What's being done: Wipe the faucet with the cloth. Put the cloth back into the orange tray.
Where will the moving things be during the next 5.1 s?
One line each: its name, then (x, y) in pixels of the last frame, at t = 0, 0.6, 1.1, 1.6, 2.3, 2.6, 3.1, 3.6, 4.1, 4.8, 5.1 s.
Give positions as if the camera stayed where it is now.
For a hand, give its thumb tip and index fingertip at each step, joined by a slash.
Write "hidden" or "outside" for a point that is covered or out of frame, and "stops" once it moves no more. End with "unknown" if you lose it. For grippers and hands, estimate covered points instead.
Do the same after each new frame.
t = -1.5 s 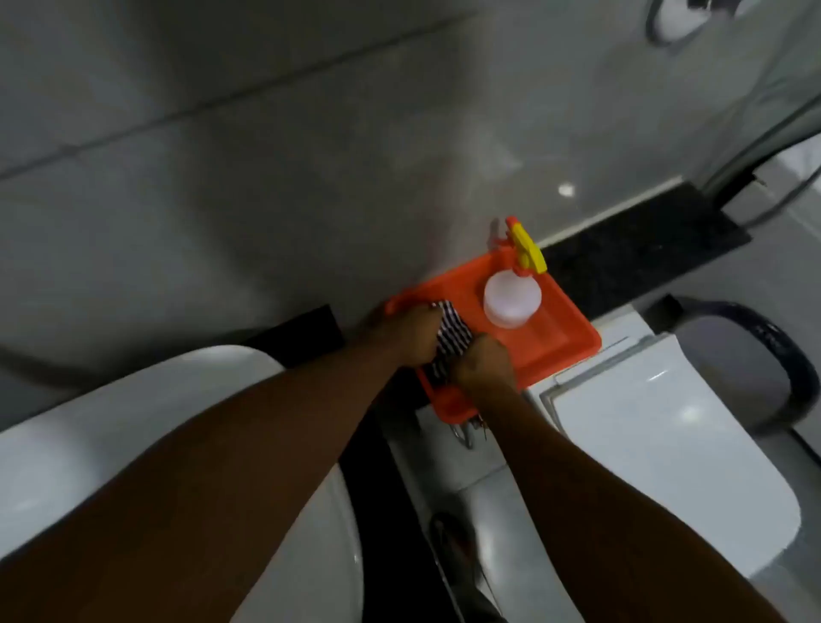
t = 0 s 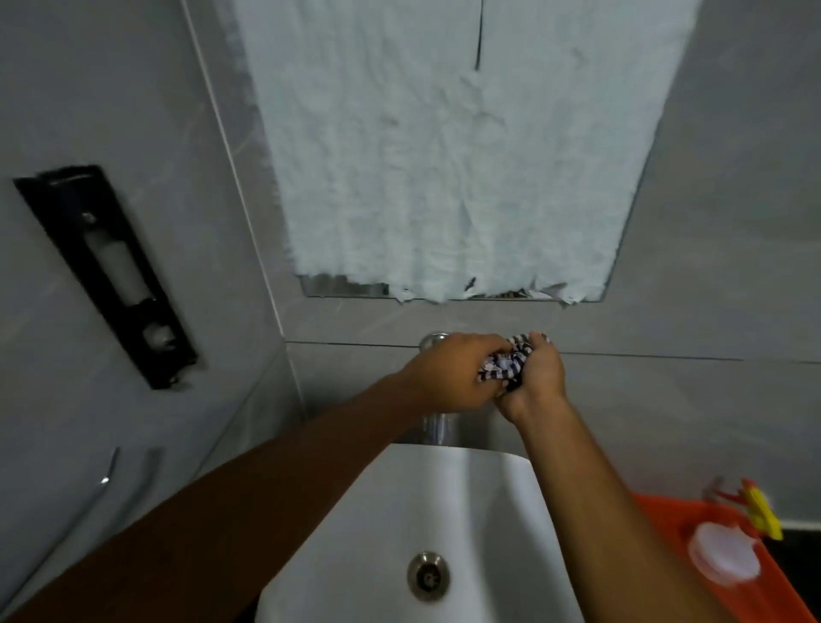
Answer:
black and white checked cloth: (508, 362) (433, 341) (445, 353) (443, 392) (444, 368) (438, 380) (423, 458) (435, 406) (424, 489) (445, 527) (540, 538)
left hand: (501, 382)/(506, 349) (413, 322)/(392, 275) (399, 334)/(381, 295) (397, 337)/(380, 297) (398, 337)/(379, 297) (399, 338)/(380, 298) (398, 337)/(379, 297) (397, 337)/(379, 298) (397, 337)/(380, 296) (433, 493)/(432, 506) (529, 500)/(521, 491)
right hand: (527, 334)/(497, 333) (413, 349)/(435, 342) (434, 344)/(430, 363) (450, 358)/(430, 364) (424, 411)/(435, 386) (438, 339)/(431, 361) (457, 417)/(423, 420) (410, 429)/(424, 388) (425, 459)/(438, 434) (456, 489)/(430, 485) (548, 549)/(538, 532)

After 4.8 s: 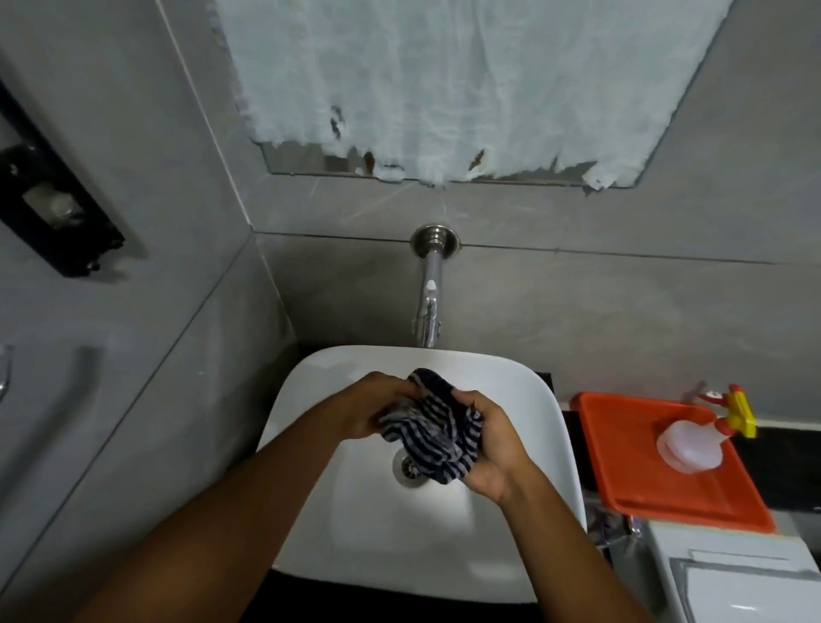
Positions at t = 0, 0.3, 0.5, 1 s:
black and white checked cloth: (434, 428) (529, 438) (627, 423) (625, 454)
left hand: (423, 395)/(421, 407) (521, 403)/(513, 394) (631, 392)/(618, 377) (642, 432)/(632, 427)
right hand: (448, 393)/(420, 388) (537, 449)/(528, 433) (633, 446)/(625, 438) (637, 469)/(628, 471)

